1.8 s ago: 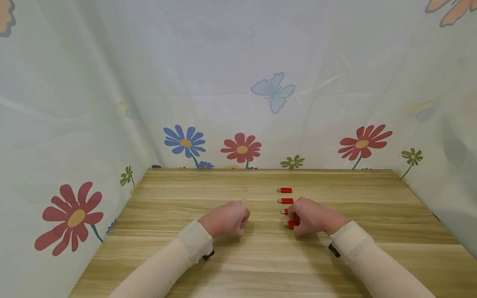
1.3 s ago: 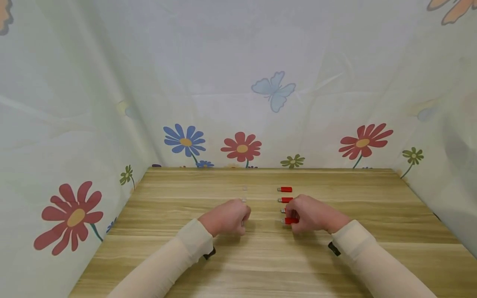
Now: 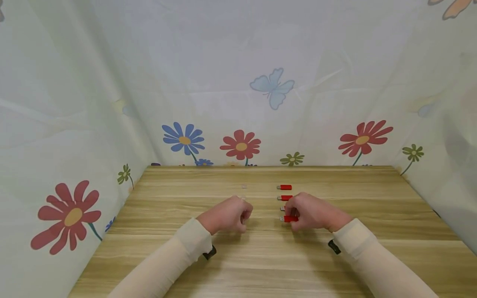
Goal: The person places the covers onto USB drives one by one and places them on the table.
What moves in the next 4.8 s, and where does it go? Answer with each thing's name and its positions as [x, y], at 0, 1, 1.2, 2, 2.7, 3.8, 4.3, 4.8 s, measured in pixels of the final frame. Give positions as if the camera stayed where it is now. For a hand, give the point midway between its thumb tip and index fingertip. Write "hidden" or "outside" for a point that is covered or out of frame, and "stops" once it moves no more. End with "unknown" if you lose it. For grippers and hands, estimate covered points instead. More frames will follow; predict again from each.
clear USB cap: hidden [252, 220] [254, 219] [261, 219] [268, 219] [272, 219] stops
left hand: [248, 221] [256, 221] [257, 220] [264, 220] [270, 220] [273, 220] stops

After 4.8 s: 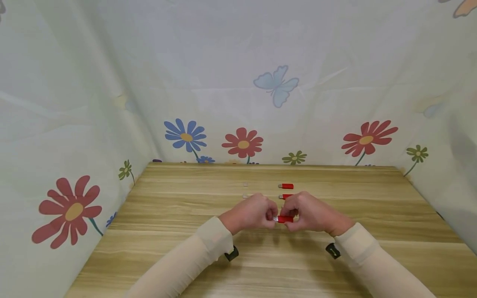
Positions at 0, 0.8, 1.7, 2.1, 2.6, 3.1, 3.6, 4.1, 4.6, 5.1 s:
left hand: [277, 219] [278, 219] [281, 222] [281, 223] [281, 223] [280, 223] [277, 220] [251, 200] [243, 204] [244, 206]
right hand: [285, 220] [285, 220] [288, 224] [287, 224] [288, 223] [287, 222] [289, 216] [291, 206] stops

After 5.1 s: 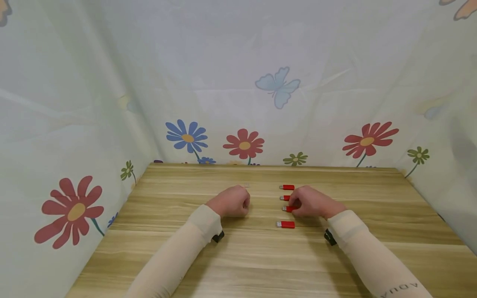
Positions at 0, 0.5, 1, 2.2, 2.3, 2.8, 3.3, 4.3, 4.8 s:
clear USB cap: hidden hidden hidden [253, 205] [253, 204] [257, 207] [261, 209] [266, 209] [270, 209]
left hand: [245, 207] [246, 207] [246, 205] [256, 205] [257, 204] [261, 207] [265, 210] [270, 211] [273, 210]

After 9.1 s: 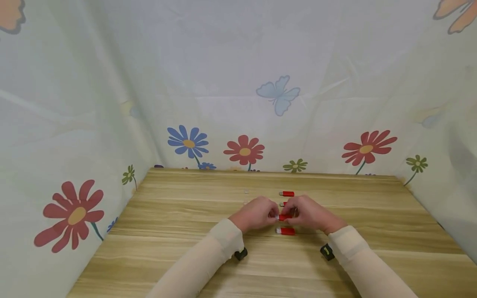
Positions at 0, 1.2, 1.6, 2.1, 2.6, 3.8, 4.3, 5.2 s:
left hand: [279, 216] [281, 220] [281, 220] [279, 215] [261, 199] [246, 200] [246, 201] [251, 200]
right hand: [286, 217] [288, 219] [287, 219] [288, 217] [288, 207] [288, 203] [289, 205] [293, 203]

